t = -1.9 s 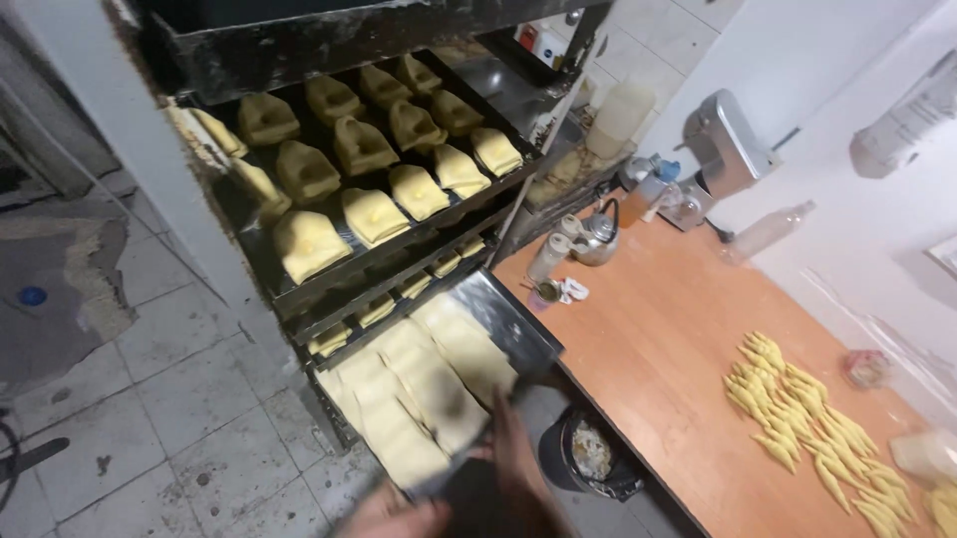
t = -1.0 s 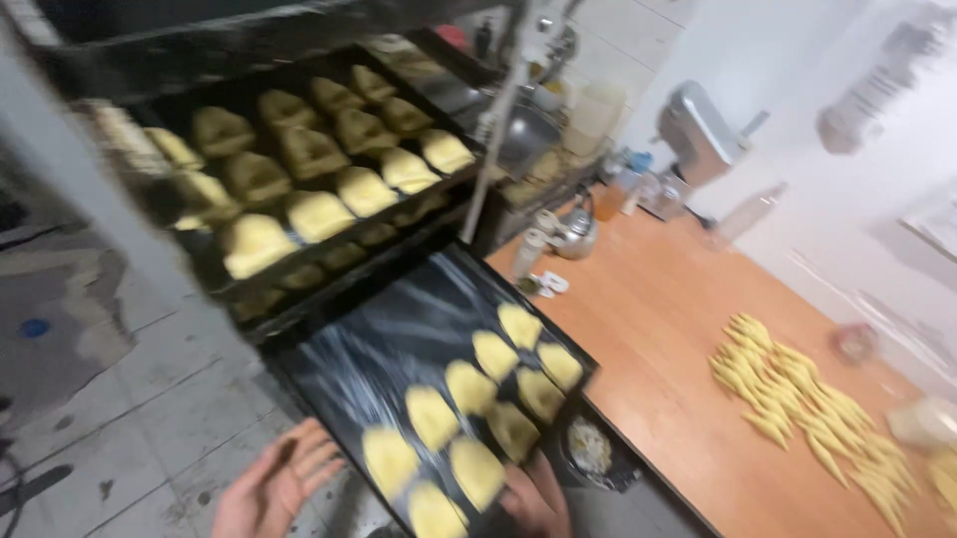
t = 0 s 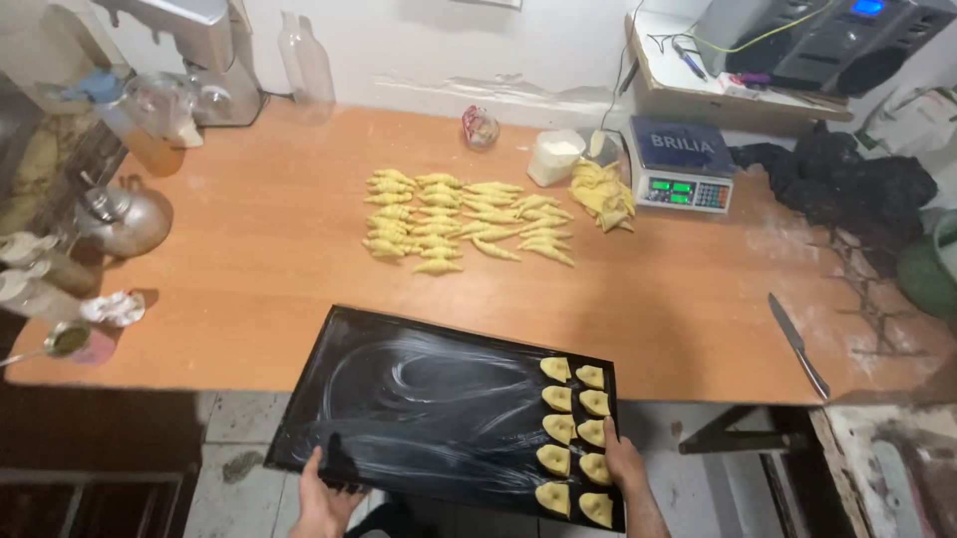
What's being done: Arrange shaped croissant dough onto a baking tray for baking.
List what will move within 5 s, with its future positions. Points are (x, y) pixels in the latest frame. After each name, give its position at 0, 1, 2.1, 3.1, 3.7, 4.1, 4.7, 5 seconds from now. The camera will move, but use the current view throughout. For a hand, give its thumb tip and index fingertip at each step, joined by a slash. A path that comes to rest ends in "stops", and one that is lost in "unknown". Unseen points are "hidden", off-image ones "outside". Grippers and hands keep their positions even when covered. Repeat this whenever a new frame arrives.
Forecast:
black baking tray with folded pastries: (453, 418) (502, 407) (490, 359) (474, 359) stops
rolled croissant dough: hidden (387, 263) (418, 300) (375, 320) (388, 322) (365, 366) (386, 312) (387, 313)
left hand: (317, 448)/(346, 451) (401, 459)/(409, 462) (345, 376)/(340, 349) (345, 324)/(353, 301) (344, 308)/(356, 299) (343, 362)/(349, 363) (376, 324)/(380, 316) (377, 323)/(380, 317)
right hand: (603, 420)/(609, 443) (388, 270)/(385, 261) (417, 283)/(421, 285) (395, 319)/(390, 312) (421, 327)/(417, 318) (380, 378)/(378, 374) (387, 322)/(384, 311) (385, 322)/(386, 314)

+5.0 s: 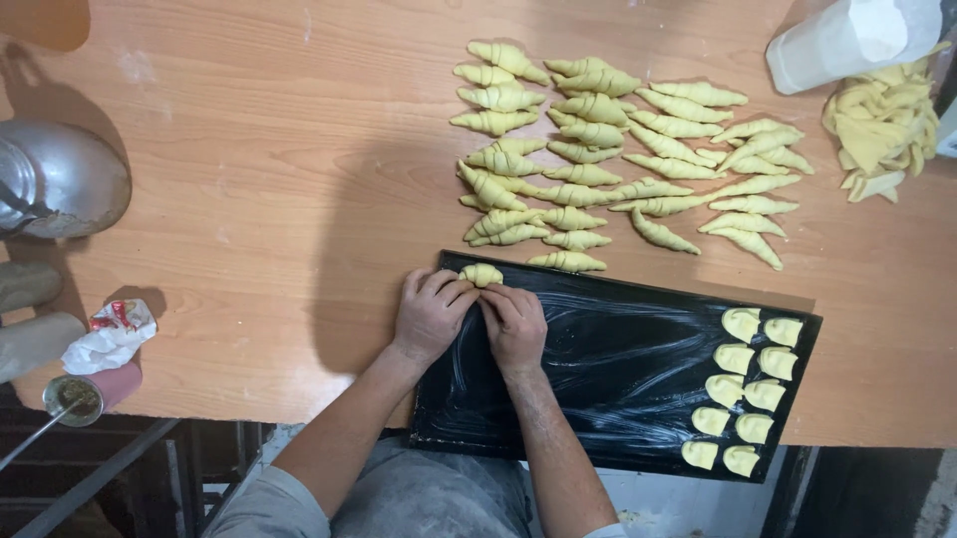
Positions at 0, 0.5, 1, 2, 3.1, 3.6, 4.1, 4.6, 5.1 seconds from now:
rolled croissant dough: (501, 221) (488, 237) (470, 268) (470, 332) (469, 311) stops
rolled croissant dough: (490, 188) (490, 188) (490, 188) (490, 188) (490, 188) (452, 200) (474, 349) (467, 405) (469, 334)
left hand: (469, 300)/(474, 291) (457, 343)/(472, 313) (441, 298)/(443, 266) (442, 360)/(455, 356) (454, 356)/(460, 331) (414, 372)/(415, 342) (423, 341)/(441, 314) (442, 413)/(444, 405) (453, 358)/(455, 352)
right hand: (482, 301)/(485, 291) (499, 256)/(498, 222) (481, 288)/(494, 261) (488, 372)/(480, 357) (485, 367)/(466, 346) (447, 213)/(469, 198) (525, 375)/(522, 342) (489, 427)/(483, 417) (474, 361)/(475, 350)

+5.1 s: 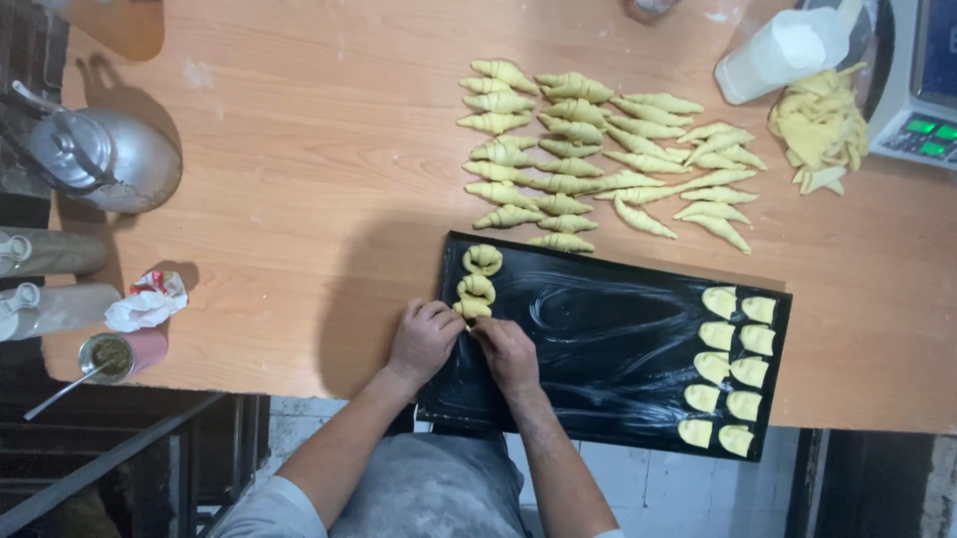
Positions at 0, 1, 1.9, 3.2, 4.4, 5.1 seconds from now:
rolled croissant dough: (508, 217) (490, 209) (473, 330) (467, 342) stops
rolled croissant dough: (499, 194) (499, 194) (499, 194) (499, 194) (471, 204) (497, 372)
left hand: (457, 330)/(460, 324) (444, 365)/(453, 342) (427, 327)/(444, 307) (455, 361)/(456, 356) (412, 334)/(411, 320) (435, 365)/(453, 341)
right hand: (477, 335)/(478, 324) (505, 209)/(495, 197) (521, 345)/(522, 322) (472, 368)/(471, 358) (461, 211)/(485, 197) (563, 400)/(556, 378)

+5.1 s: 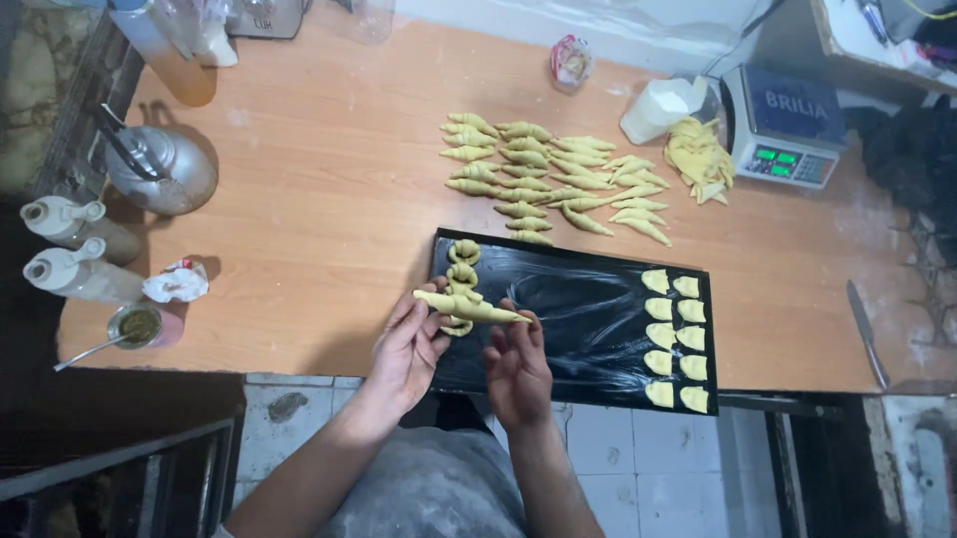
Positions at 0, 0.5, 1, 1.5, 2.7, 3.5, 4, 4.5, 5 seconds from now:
rolled croissant dough: (470, 308) (446, 345) (443, 350) (437, 351) (445, 355) stops
rolled croissant dough: (476, 173) (476, 173) (476, 173) (476, 173) (464, 307) (444, 369) (440, 373) (443, 377) (428, 385)
left hand: (418, 303)/(432, 285) (425, 372)/(437, 366) (433, 372)/(434, 369) (428, 393)/(430, 380) (422, 317)/(430, 290) (428, 394)/(430, 392) (428, 396)/(433, 390) (422, 416)/(434, 393) (407, 392)/(409, 373)
right hand: (525, 331)/(518, 316) (459, 382)/(453, 371) (446, 379)/(446, 370) (459, 355)/(452, 339) (505, 329)/(498, 310) (463, 397)/(451, 388) (447, 396)/(439, 389) (450, 415)/(442, 394) (469, 281)/(473, 273)

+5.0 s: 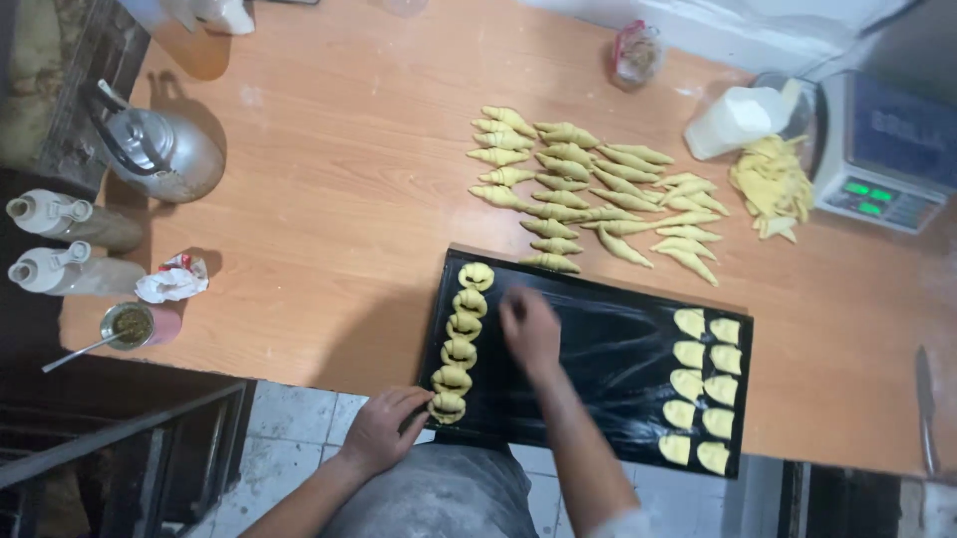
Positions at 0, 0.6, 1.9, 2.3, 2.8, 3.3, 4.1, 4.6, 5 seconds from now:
rolled croissant dough: (446, 407) (465, 408) stops
rolled croissant dough: (498, 196) (465, 271) (528, 294) (527, 296) (527, 293) (531, 291) stops
rolled croissant dough: (505, 176) (505, 176) (505, 176) (505, 176) (505, 176) (486, 235) (556, 353) (527, 312) (523, 318)
left hand: (424, 416)/(428, 396) (429, 298)/(432, 275) (524, 311)/(527, 302) (528, 310)/(530, 303) (519, 323)/(528, 297) (452, 316)/(437, 293) (505, 342)/(521, 340) (521, 334)/(525, 322) (521, 328)/(525, 322)
right hand: (504, 303)/(510, 295) (469, 285)/(471, 266) (542, 321)/(535, 304) (535, 318)/(536, 304) (544, 277)/(551, 268) (494, 240)/(494, 242) (624, 366)/(612, 350) (544, 345)/(538, 328) (535, 334)/(534, 323)

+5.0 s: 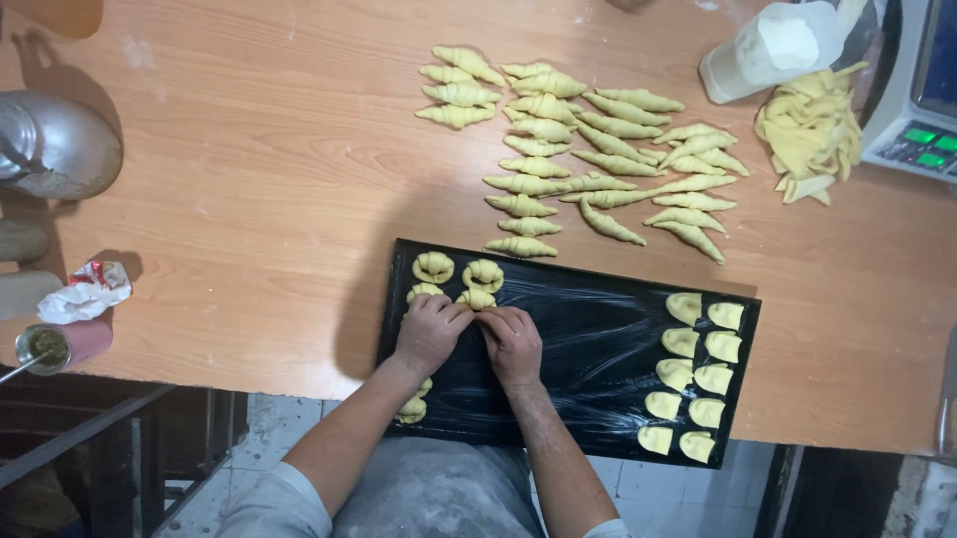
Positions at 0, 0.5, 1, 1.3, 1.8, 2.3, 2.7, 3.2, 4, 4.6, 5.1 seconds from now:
rolled croissant dough: (461, 94) (461, 94) (428, 91) (412, 265) (533, 359) (484, 324) (479, 317) (478, 311) (480, 320) stops
rolled croissant dough: (456, 115) (456, 115) (456, 115) (456, 115) (456, 115) (456, 115) (456, 115) (456, 115) (412, 216) (512, 361) (477, 341)
left hand: (463, 323)/(469, 314) (459, 329)/(461, 315) (375, 334)/(382, 317) (390, 273)/(406, 247) (462, 347)/(476, 332) (462, 357)/(467, 348) (466, 339)/(468, 335) (464, 343)/(466, 331) (396, 292)/(389, 257) (437, 371)/(457, 362) (460, 379)/(469, 366)
right hand: (482, 326)/(480, 314) (499, 290)/(501, 289) (438, 115)/(443, 86) (441, 276)/(434, 256) (623, 393)/(608, 360) (496, 369)/(487, 351) (482, 342)/(484, 328) (481, 348)/(477, 331) (434, 218)/(417, 219) (600, 402)/(591, 381) (492, 382)/(482, 367)

